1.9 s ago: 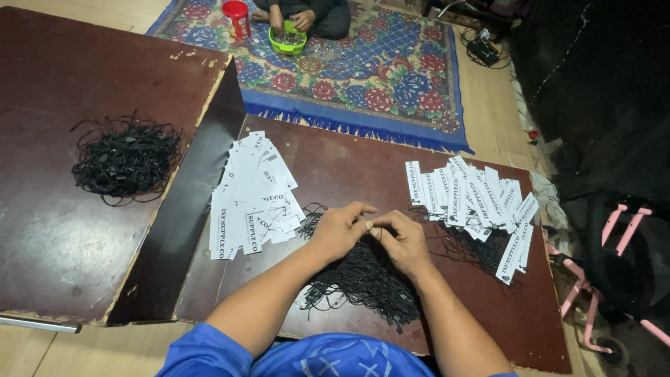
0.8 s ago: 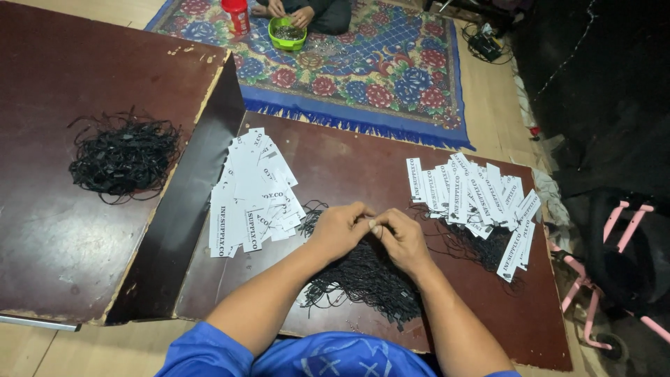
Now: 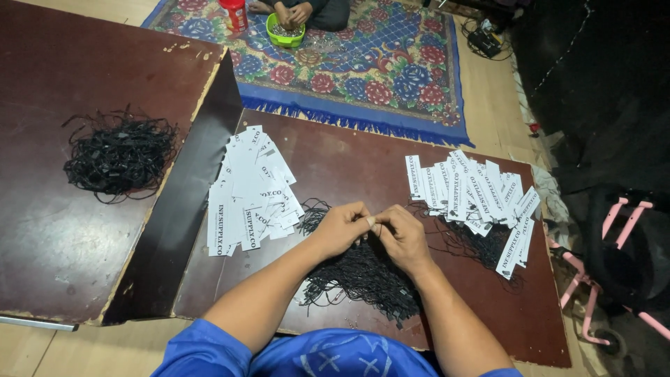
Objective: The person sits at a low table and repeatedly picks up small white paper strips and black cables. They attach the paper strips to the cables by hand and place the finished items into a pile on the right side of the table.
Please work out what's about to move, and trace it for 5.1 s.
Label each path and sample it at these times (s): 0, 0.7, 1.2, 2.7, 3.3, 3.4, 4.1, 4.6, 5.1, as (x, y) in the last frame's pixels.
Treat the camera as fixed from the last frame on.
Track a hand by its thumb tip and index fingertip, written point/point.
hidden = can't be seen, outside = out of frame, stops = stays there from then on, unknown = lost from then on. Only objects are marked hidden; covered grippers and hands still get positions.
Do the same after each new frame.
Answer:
left hand: (372, 222)/(369, 229) (363, 210)/(362, 217) (370, 220)/(369, 225) (342, 195)/(342, 195) (257, 176)/(240, 173) (254, 176)/(240, 171) (259, 174)/(243, 164) (252, 177)/(239, 165) (246, 163)/(245, 152)

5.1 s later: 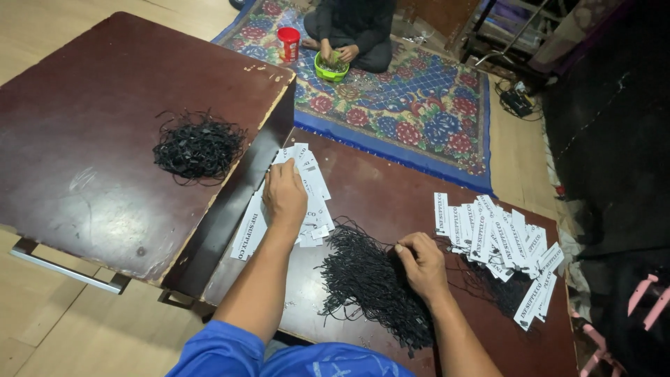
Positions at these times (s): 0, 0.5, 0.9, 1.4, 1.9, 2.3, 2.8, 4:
white printed paper tag: hidden (355, 201) (387, 229) (412, 227) (395, 219) (399, 224) (405, 237) (394, 245)
thin black cord: (393, 245) (394, 245) (403, 239) (415, 236) (407, 238) stops
left hand: (292, 173)/(293, 163) (348, 211)/(351, 196) (387, 233)/(391, 225) (409, 232)/(417, 216) (394, 226)/(398, 212) (394, 229)/(402, 219) (401, 242)/(413, 229) (395, 240)/(405, 231)
right hand: (399, 245)/(399, 249) (399, 245)/(400, 248) (406, 238)/(405, 240) (418, 234)/(415, 236) (411, 238)/(409, 239) stops

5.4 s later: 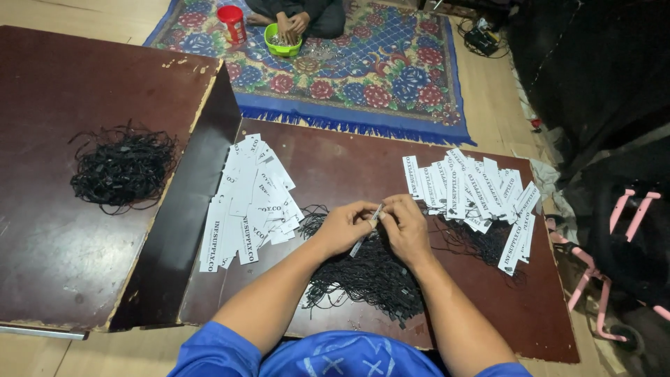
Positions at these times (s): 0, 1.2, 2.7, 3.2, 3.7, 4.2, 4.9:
white printed paper tag: (366, 228) (363, 244) stops
left hand: (373, 225)/(380, 209) (370, 215)/(370, 219) stops

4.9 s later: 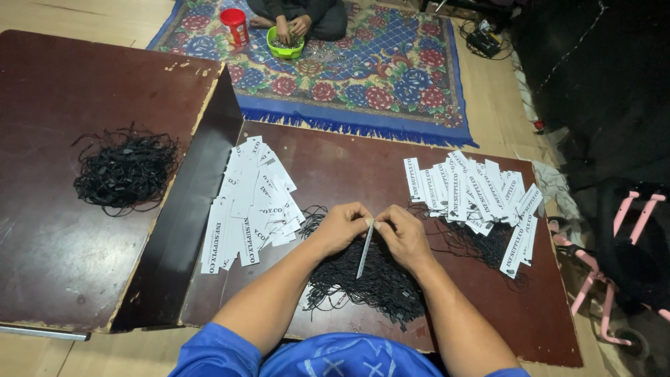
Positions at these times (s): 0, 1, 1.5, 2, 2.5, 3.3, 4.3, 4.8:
white printed paper tag: (365, 249) (372, 250) (371, 250) (370, 249) (374, 248) (368, 251) (397, 187) (412, 178)
thin black cord: (374, 222) (374, 220) (374, 220) (374, 221) (371, 220) (370, 222) (376, 207) (378, 201)
left hand: (370, 222)/(372, 224) (370, 221)/(372, 222) (370, 221)/(372, 220) (371, 219)/(371, 223) (369, 219)/(370, 222) (367, 215)/(369, 220) (353, 197)/(354, 200) (352, 195)/(350, 199)
right hand: (377, 221)/(377, 224) (378, 220)/(376, 222) (378, 221)/(376, 223) (378, 221)/(376, 223) (376, 223)/(374, 217) (378, 228)/(373, 219) (399, 208)/(399, 210) (408, 201)/(408, 203)

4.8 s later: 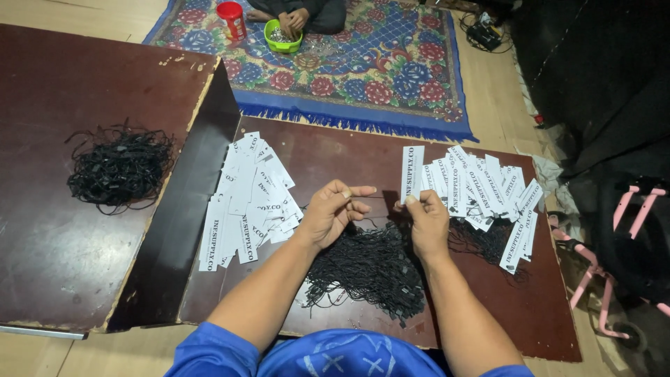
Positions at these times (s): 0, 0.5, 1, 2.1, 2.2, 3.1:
white printed paper tag: (411, 174) (410, 173) (405, 175) (496, 170) (495, 175) (491, 176)
thin black cord: (377, 198) (378, 205) (375, 202) (484, 216) (482, 220) hidden
left hand: (351, 192)/(348, 196) (363, 207)/(360, 200) (356, 202)/(352, 207) (370, 219)/(373, 219) (366, 215)/(369, 216) (360, 212)/(360, 208)
right hand: (408, 197)/(408, 199) (407, 196)/(406, 197) (406, 198)/(406, 200) (498, 199)/(506, 187) (498, 202)/(505, 190) (390, 216)/(387, 213)

